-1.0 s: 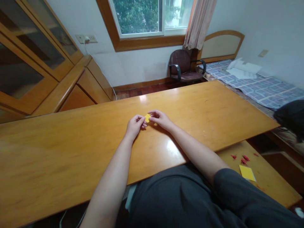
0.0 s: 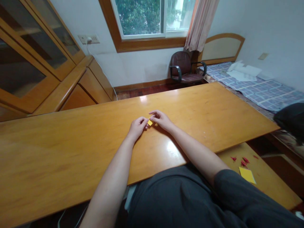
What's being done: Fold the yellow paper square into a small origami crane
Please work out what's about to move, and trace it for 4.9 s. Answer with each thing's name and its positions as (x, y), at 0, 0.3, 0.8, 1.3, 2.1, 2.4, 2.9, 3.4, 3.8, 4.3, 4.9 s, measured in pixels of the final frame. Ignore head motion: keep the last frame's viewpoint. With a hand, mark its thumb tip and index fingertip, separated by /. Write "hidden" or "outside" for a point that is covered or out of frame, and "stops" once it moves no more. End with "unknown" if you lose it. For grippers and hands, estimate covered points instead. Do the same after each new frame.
folded yellow origami paper: (150, 122) (150, 122) (150, 120) (149, 117) (150, 121) (150, 119) stops
right hand: (150, 119)/(149, 115) (151, 118)/(151, 115) (152, 116)/(152, 114) (151, 118)/(151, 115) (150, 118)/(152, 119) (150, 117)/(152, 118) (150, 118)/(152, 120) (150, 117)/(152, 119) (149, 119)/(152, 121) (150, 118)/(152, 121) (149, 120)/(149, 117)

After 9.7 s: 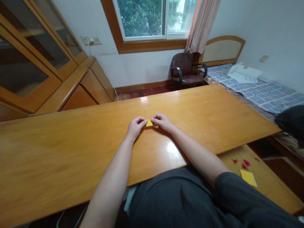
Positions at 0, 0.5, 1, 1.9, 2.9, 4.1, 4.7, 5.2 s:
right hand: (151, 120)/(152, 121) (151, 119)/(153, 122) (150, 121)/(151, 123) (150, 120)/(152, 124) (151, 119)/(153, 122) (150, 121)/(152, 122) (150, 123)/(148, 114) (149, 124)/(147, 116)

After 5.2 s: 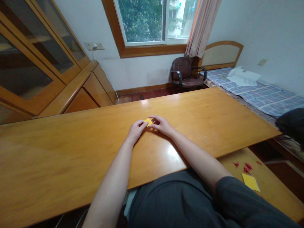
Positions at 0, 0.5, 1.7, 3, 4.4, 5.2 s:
left hand: (148, 123)/(148, 126) (145, 121)/(144, 116) (147, 123)/(147, 118) (147, 122)/(149, 122) stops
right hand: (149, 127)/(148, 118) (150, 125)/(148, 118) (150, 124)/(149, 124) (152, 121)/(152, 121) (152, 124)/(151, 122) (151, 124)/(151, 123)

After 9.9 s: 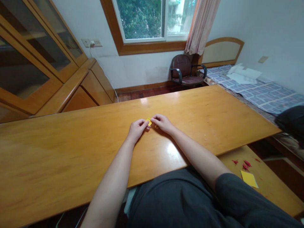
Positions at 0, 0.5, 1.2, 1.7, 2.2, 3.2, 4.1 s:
left hand: (149, 122)/(149, 125) (148, 121)/(149, 125) (149, 122)/(149, 127) (150, 123)/(150, 127) (148, 120)/(148, 126) (148, 122)/(149, 126) (144, 119)/(145, 122)

